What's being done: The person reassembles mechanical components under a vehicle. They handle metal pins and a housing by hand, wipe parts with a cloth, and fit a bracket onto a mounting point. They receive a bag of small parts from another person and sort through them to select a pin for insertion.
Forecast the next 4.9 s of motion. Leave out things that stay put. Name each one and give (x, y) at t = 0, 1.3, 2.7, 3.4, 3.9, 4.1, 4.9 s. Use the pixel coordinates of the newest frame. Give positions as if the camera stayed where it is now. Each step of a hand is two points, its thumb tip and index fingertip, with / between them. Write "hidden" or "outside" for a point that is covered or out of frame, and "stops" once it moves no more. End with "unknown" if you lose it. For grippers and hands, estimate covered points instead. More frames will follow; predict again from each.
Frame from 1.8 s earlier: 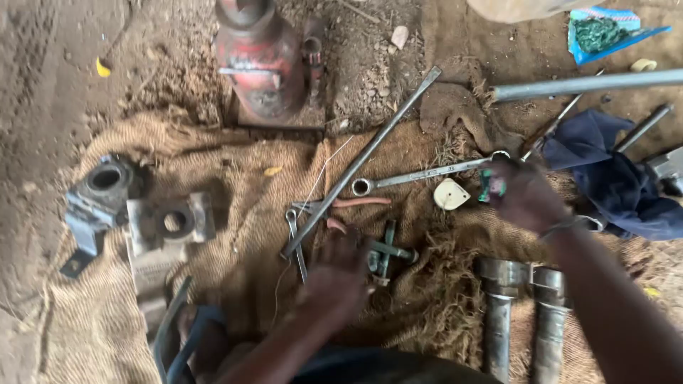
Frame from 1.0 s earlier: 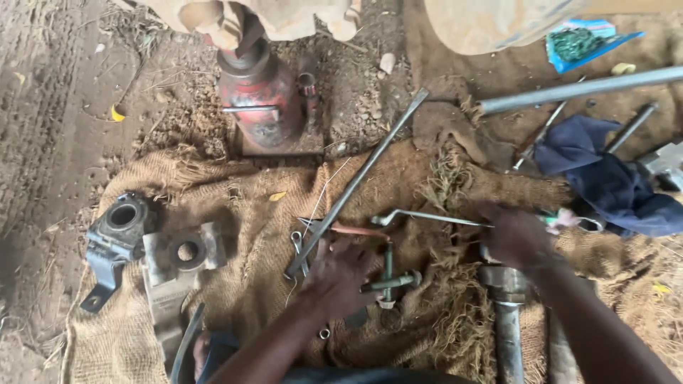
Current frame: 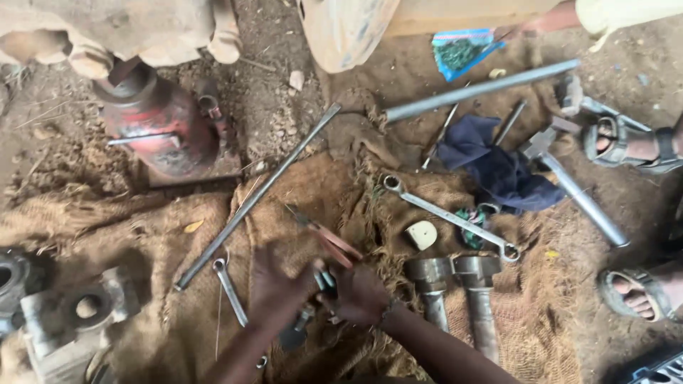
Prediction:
red-handled pliers: (323, 236) (152, 249) (141, 271) stops
blue pouch with green grease: (463, 52) (463, 52) (518, 182) (305, 222) stops
dark blue cloth: (495, 165) (495, 165) (495, 165) (495, 165) (458, 260) (440, 307) (417, 314)
green and pink patterned rag: (471, 226) (471, 226) (471, 226) (471, 226) (471, 226) (471, 226) (487, 204)
long greenish hex bolt: (327, 278) hidden (258, 349) stops
long greenish hex bolt: hidden (420, 310) hidden (272, 381) stops
left hand: (320, 261)/(276, 237) (160, 294)/(145, 279) (429, 165)/(441, 188) (174, 292)/(184, 270) (276, 270)/(309, 245) (444, 244)/(443, 251) (208, 336)/(284, 301)
right hand: (325, 291)/(330, 274) (416, 322)/(423, 301) (574, 182)/(539, 159) (456, 210)/(466, 194) unknown

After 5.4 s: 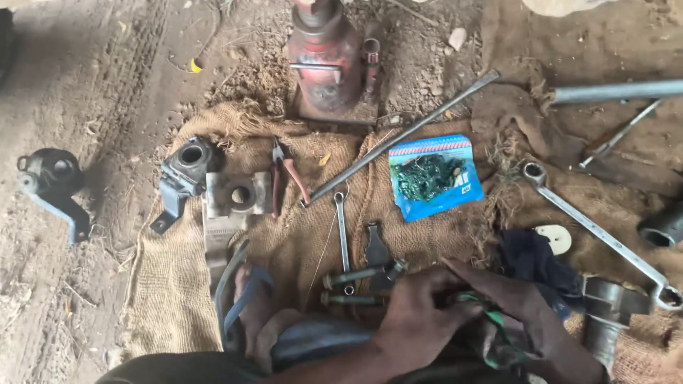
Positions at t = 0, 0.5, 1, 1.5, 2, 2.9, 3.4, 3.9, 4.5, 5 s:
green and pink patterned rag: (486, 325) (513, 351) (508, 364) stops
long greenish hex bolt: (353, 277) (355, 276) (350, 272) (360, 237) (364, 232) (359, 236) (372, 246) (361, 242) (364, 244) (393, 274)
left hand: (473, 309)/(473, 293) (335, 287)/(333, 271) (336, 281)/(333, 287) (337, 262)/(339, 248) (343, 265)/(337, 239) (340, 269)/(329, 241) (346, 283)/(335, 252) (343, 287)/(333, 253) (340, 270)/(331, 243) (338, 310)/(347, 291)
right hand: (474, 312)/(471, 260) (526, 347)/(517, 293) (436, 212)/(439, 179) (436, 243)/(418, 202) (430, 248)/(403, 217) (444, 232)/(436, 196) (427, 250)/(412, 212) (420, 254)/(408, 209) (429, 247)/(424, 196) (438, 284)/(432, 271)

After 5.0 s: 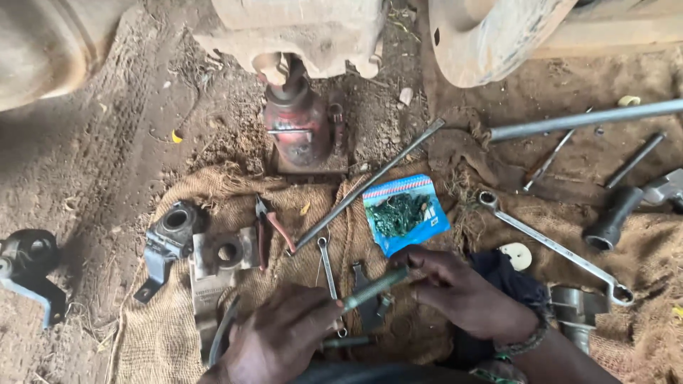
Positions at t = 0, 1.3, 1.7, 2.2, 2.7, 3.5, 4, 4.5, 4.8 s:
long greenish hex bolt: (376, 289) (384, 299) (380, 276) (372, 281) (385, 266) (319, 263) (333, 261) (339, 268) (338, 272)
left hand: (329, 328)/(335, 306) (343, 347)/(355, 333) (336, 338)/(350, 320) (357, 331)/(338, 303) (359, 312)/(350, 299) (314, 307)/(299, 285) (316, 295)/(308, 278) (320, 299)/(314, 283) (330, 307)/(318, 287)
right hand: (419, 297)/(411, 286) (419, 311)/(394, 270) (412, 305)/(406, 263) (414, 283)/(401, 239) (413, 313)/(379, 245) (404, 252)/(415, 214) (401, 268)/(390, 226) (388, 267)/(353, 244) (393, 261)/(361, 232)

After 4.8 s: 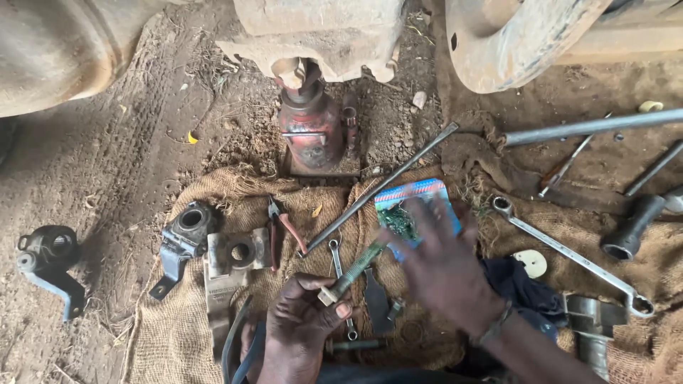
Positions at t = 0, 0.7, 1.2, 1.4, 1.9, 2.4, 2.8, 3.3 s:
long greenish hex bolt: (353, 272) (370, 254) (356, 269) (332, 276) (325, 257) (328, 255) (323, 256) (343, 260)
left hand: (344, 307)/(332, 287) (341, 321)/(354, 295) (342, 317)/(336, 302) (330, 314)/(316, 290) (291, 294)/(293, 278) (290, 291)/(298, 280) (286, 293)/(294, 278) (332, 306)/(318, 286)
right hand: (408, 263)/(377, 233) (412, 319)/(388, 260) (408, 257)/(390, 224) (391, 258)/(369, 224) (383, 255)/(359, 223) (383, 242)/(339, 224) (382, 250)/(346, 224) (379, 278)/(367, 255)

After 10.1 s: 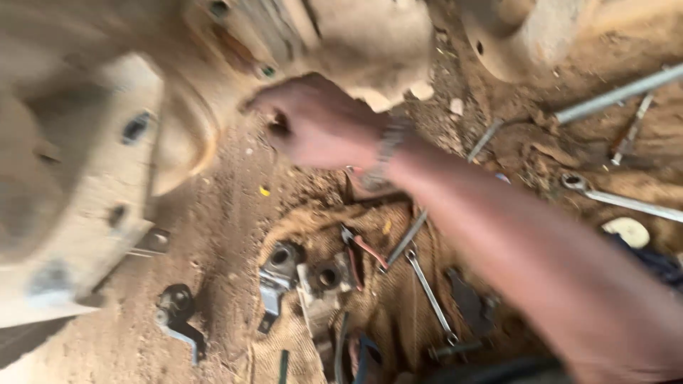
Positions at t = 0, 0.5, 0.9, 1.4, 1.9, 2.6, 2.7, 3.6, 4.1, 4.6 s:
long greenish hex bolt: hidden (323, 318) (377, 238) (360, 228) (349, 230) stops
long greenish hex bolt: (457, 349) (457, 349) (457, 349) (457, 349) (424, 283) (367, 213) (363, 212) (375, 218) (377, 209) (376, 210)
right hand: (284, 126)/(258, 102) (489, 215)/(464, 180) (490, 220)/(463, 207) (494, 186)/(477, 178) (485, 183)/(471, 177) (444, 235)/(405, 219) (436, 240)/(408, 223) (437, 217)/(423, 189) (434, 222)/(389, 210) (435, 220)/(401, 196)

